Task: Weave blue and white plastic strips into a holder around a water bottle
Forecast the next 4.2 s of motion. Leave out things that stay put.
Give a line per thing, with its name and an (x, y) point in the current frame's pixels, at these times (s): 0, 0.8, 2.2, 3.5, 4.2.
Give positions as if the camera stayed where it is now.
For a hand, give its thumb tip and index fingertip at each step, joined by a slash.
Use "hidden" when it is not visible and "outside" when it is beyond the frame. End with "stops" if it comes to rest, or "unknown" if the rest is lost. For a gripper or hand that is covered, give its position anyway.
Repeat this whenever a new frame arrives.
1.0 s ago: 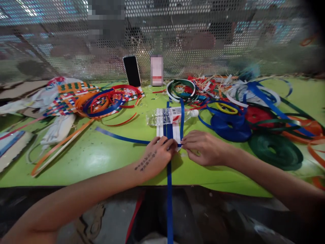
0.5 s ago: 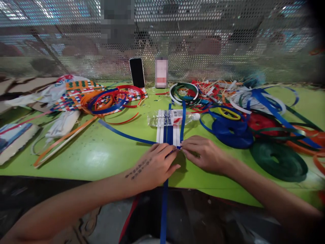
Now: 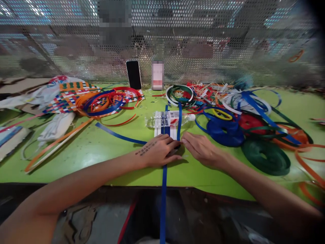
left hand: (182, 159)/(180, 145) (181, 153)/(178, 148) (180, 153)/(179, 148) (178, 151)/(179, 146) (178, 150)/(179, 146)
right hand: (182, 142)/(184, 146) (184, 125)/(176, 119) (185, 128)/(180, 126) (179, 136)/(176, 131) (177, 134)/(175, 130)

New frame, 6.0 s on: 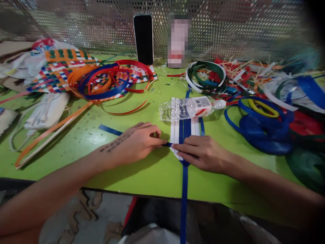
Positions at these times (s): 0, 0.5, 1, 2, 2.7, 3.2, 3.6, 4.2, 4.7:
short blue plastic strip: (168, 144) (156, 142) (168, 145) (146, 141) (139, 141) (156, 143) (156, 144) (156, 144) (159, 143)
left hand: (160, 143)/(165, 144) (131, 135)/(123, 130) (179, 156)/(170, 142) (193, 167)/(182, 144) (181, 159)/(175, 145) (141, 143)/(139, 134) (114, 136)/(123, 118) (123, 140)/(129, 114) (114, 91)/(130, 124)
right hand: (179, 153)/(172, 148) (180, 153)/(172, 148) (178, 153)/(178, 144) (191, 140)/(189, 141) (181, 151)/(175, 149) (183, 153)/(171, 147) stops

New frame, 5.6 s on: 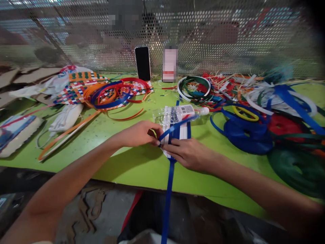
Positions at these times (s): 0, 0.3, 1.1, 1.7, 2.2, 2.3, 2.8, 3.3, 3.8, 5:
short blue plastic strip: (167, 133) (161, 130) (162, 130) (163, 129) (164, 126) (165, 125) (164, 125) (164, 125) (164, 124) (164, 121)
left hand: (159, 142)/(160, 141) (157, 143)/(159, 142) (161, 142)/(161, 133) (159, 142)/(159, 131) (159, 141)/(165, 135) (160, 141)/(166, 135) (159, 142)/(163, 134) stops

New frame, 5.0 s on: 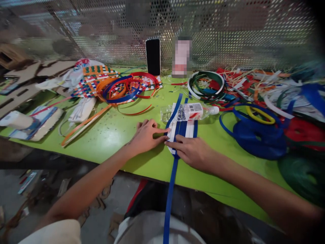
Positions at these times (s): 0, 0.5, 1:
short blue plastic strip: (171, 119) (171, 117) (161, 125)
left hand: (167, 137)/(169, 130) (169, 130)/(173, 127) (162, 106)/(160, 96)

